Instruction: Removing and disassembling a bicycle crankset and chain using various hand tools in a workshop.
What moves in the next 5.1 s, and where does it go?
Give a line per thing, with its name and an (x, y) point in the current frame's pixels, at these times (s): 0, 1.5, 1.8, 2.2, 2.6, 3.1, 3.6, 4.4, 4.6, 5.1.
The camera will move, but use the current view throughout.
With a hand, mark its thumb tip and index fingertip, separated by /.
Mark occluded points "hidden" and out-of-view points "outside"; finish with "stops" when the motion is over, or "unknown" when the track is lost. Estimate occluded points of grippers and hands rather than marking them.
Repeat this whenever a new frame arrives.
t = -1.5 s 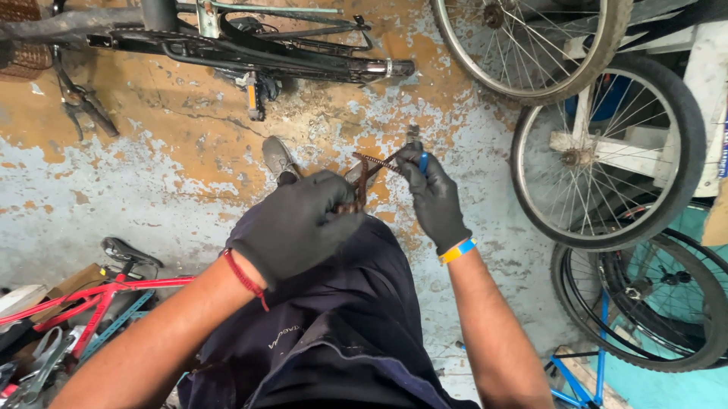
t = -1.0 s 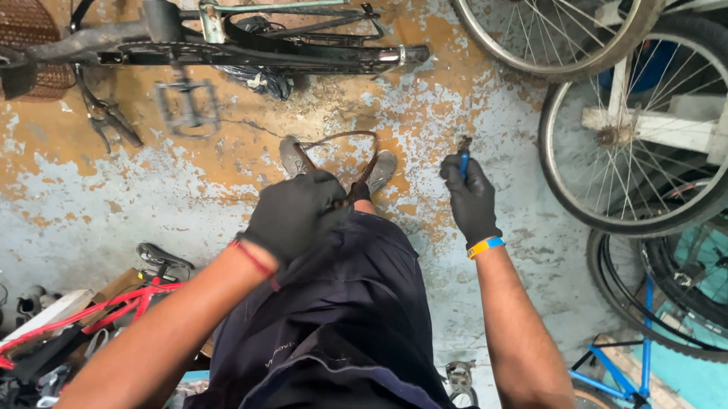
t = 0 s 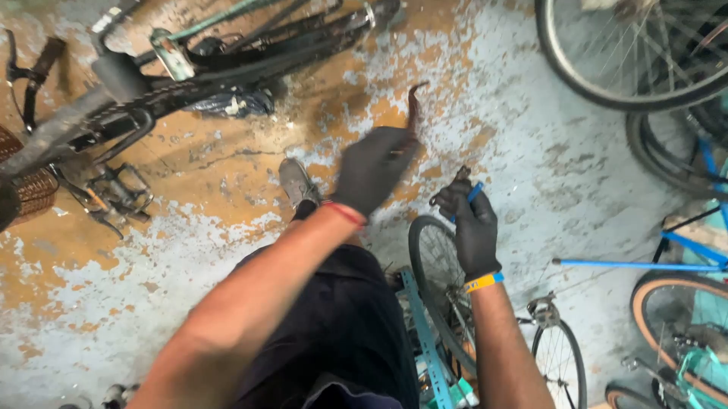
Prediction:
rusty bicycle chain: (412, 114) (327, 93) stops
chain breaker with blue handle: (461, 190) (334, 269) (274, 296) (168, 338) outside outside outside outside outside hidden
left hand: (413, 149)/(408, 140) (326, 304)/(326, 297) (275, 330)/(274, 325) (125, 393)/(164, 382) outside outside outside outside outside unknown
right hand: (454, 194)/(447, 188) (348, 277)/(346, 247) (284, 297)/(287, 275) (206, 322)/(202, 292) outside outside outside outside outside unknown

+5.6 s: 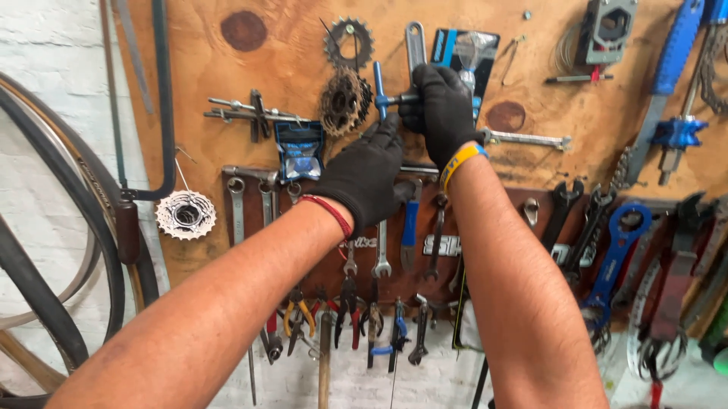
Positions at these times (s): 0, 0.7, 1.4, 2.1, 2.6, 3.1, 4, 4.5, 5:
left hand: (411, 188)/(401, 136) (418, 187)/(401, 160) unknown
right hand: (418, 68)/(416, 77) (420, 81)/(416, 94) unknown

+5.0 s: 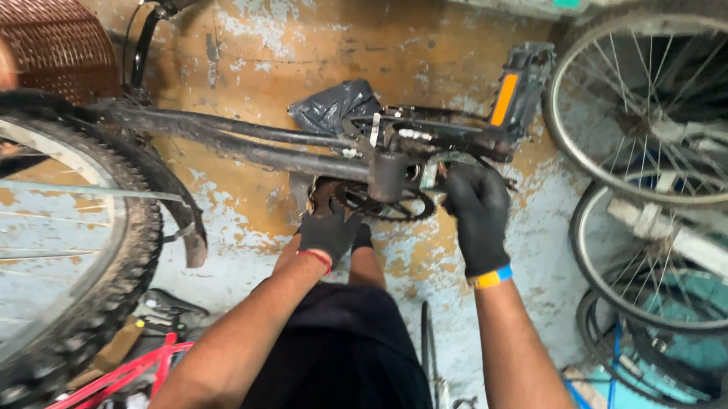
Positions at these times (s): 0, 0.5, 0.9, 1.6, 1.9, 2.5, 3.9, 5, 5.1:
left hand: (360, 212)/(333, 196) (385, 206)/(365, 215) (386, 203)/(369, 215) (383, 199)/(372, 213) (382, 198)/(374, 214) (378, 211)/(374, 227) (388, 207)/(381, 199) (383, 204)/(391, 209) (384, 204)/(392, 210)
right hand: (452, 174)/(455, 172) (425, 153)/(416, 144) (425, 149)/(405, 145) (422, 151)/(419, 149) (432, 138)/(421, 146) (465, 178)/(460, 164) (430, 269)/(420, 262) (475, 269)/(488, 241) (469, 269)/(487, 241)

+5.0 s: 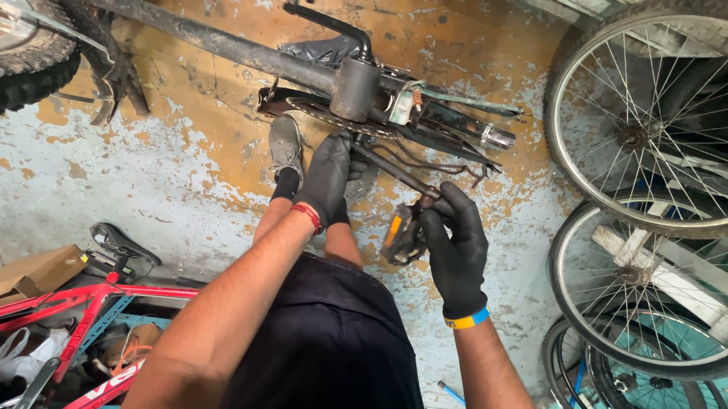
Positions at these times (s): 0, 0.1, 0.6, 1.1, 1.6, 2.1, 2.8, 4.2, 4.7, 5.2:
bicycle crankset with pedals: (350, 117) (350, 117) (347, 114) (351, 120) (346, 120) (343, 111) (335, 108) stops
left hand: (346, 136)/(355, 146) (346, 136)/(356, 148) (340, 133)/(345, 143) (351, 142)/(350, 141) (368, 153)/(365, 148) (363, 142)/(362, 149) (322, 205)/(318, 175) unknown
right hand: (428, 214)/(448, 186) (422, 213)/(446, 183) (355, 236)/(377, 186) (471, 178)/(456, 162) (349, 71)/(337, 46) outside (336, 174)/(346, 123) unknown

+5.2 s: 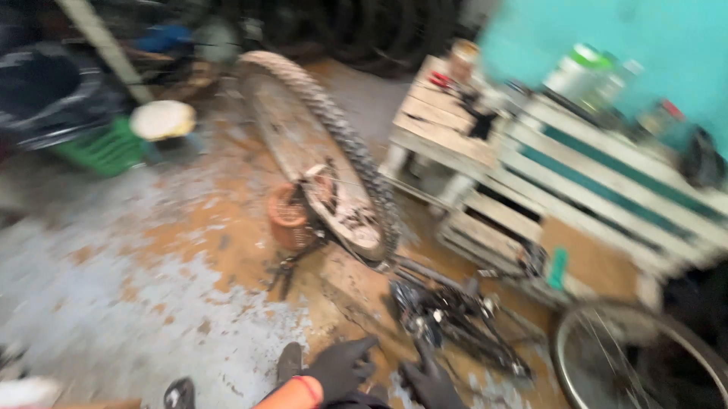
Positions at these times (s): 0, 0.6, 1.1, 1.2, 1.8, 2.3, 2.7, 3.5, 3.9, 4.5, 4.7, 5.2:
left hand: (366, 373)/(363, 366) (336, 360)/(357, 319) (373, 402)/(397, 383) outside/(378, 405) (313, 356)/(332, 321) (163, 256)/(169, 238) (146, 187)/(153, 189) (190, 29)/(204, 37) outside outside outside outside
right hand: (399, 361)/(414, 339) outside/(408, 396) outside outside (370, 360)/(373, 349) (182, 254)/(187, 245) (136, 163)/(162, 159) (210, 16)/(217, 20) (284, 25)/(284, 31) outside outside outside

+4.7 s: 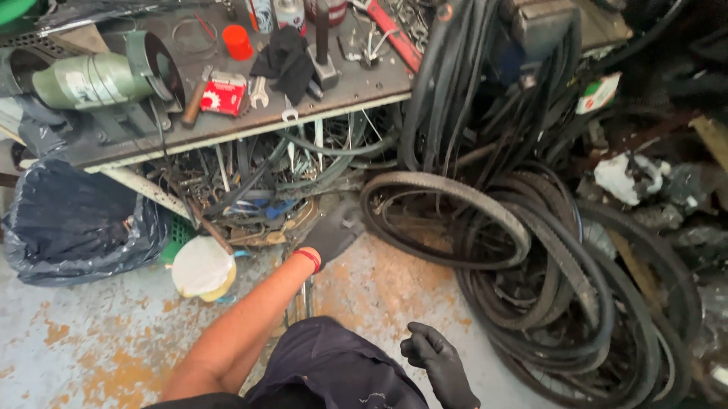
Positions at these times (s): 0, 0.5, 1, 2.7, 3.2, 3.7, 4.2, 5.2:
black rag: (286, 64) (288, 48) (346, 91) (280, 67) (280, 67) (280, 67) hidden hidden
left hand: (357, 222)/(360, 208) (310, 76)/(291, 48) (351, 99)/(350, 91) (279, 75)/(271, 56) unknown
right hand: (415, 334)/(408, 328) (391, 194)/(382, 187) (379, 46)/(359, 58) (400, 156)/(384, 155) (333, 221)/(325, 216) (261, 351)/(248, 355) outside outside

